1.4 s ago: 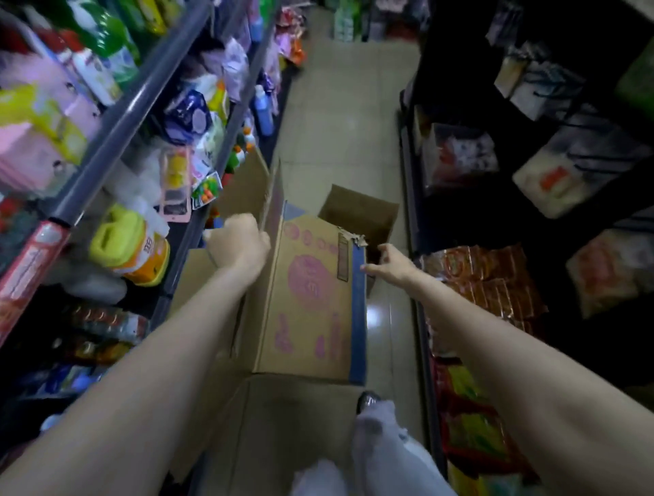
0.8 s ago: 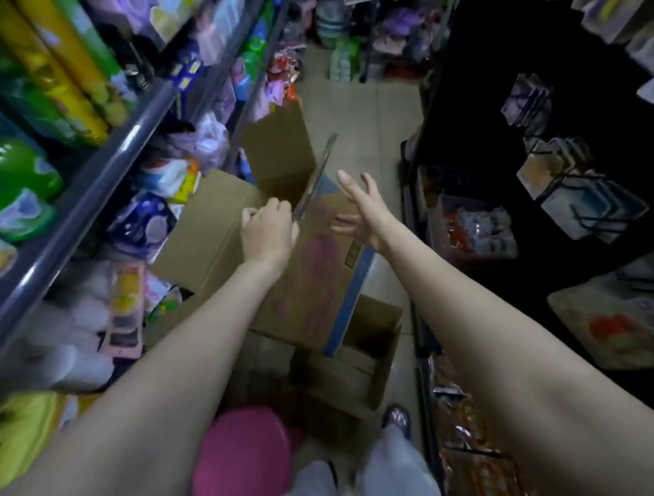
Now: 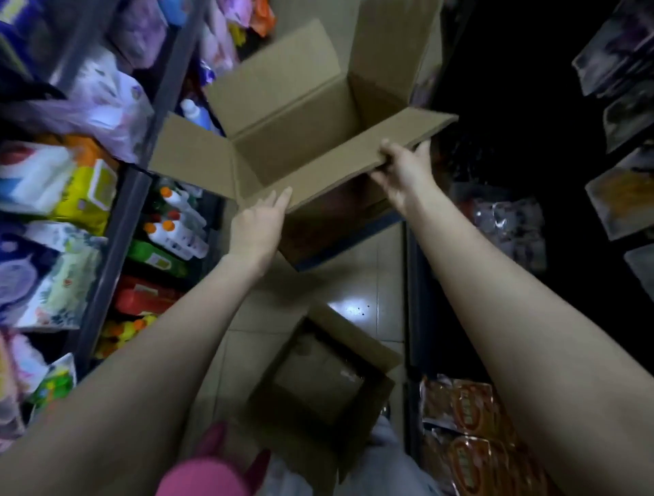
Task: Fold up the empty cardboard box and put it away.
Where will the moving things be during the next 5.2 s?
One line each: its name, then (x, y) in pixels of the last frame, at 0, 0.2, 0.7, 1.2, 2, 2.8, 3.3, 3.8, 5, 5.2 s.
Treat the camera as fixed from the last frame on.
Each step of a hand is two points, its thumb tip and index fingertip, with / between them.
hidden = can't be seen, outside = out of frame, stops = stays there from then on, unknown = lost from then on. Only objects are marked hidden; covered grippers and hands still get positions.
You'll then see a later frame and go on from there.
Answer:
cardboard box with pink print and blue stripe: (312, 159) (299, 221) (278, 280) (269, 248) outside outside outside outside outside outside
plain brown cardboard box: (319, 384) (319, 384) (319, 384) (315, 356) outside outside outside outside outside outside
left hand: (260, 217)/(285, 180) (286, 275)/(299, 262) (282, 337)/(287, 323) (285, 283)/(297, 257) outside outside outside outside outside outside
right hand: (380, 148)/(418, 138) (351, 254)/(383, 238) (325, 330)/(342, 304) (333, 291)/(325, 259) outside outside outside outside outside outside

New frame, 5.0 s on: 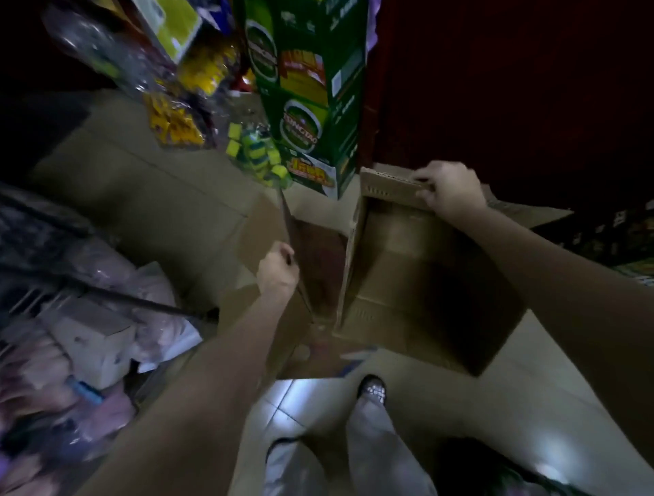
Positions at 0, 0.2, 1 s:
cardboard box with pink print and blue stripe: (298, 291) (308, 261) hidden
plain brown cardboard box: (429, 271) (429, 241) (394, 279)
left hand: (290, 261)/(292, 257) (313, 248)/(312, 232) (304, 205)/(308, 197)
right hand: (418, 193)/(410, 177) (420, 175)/(409, 160) (415, 125)/(398, 99)

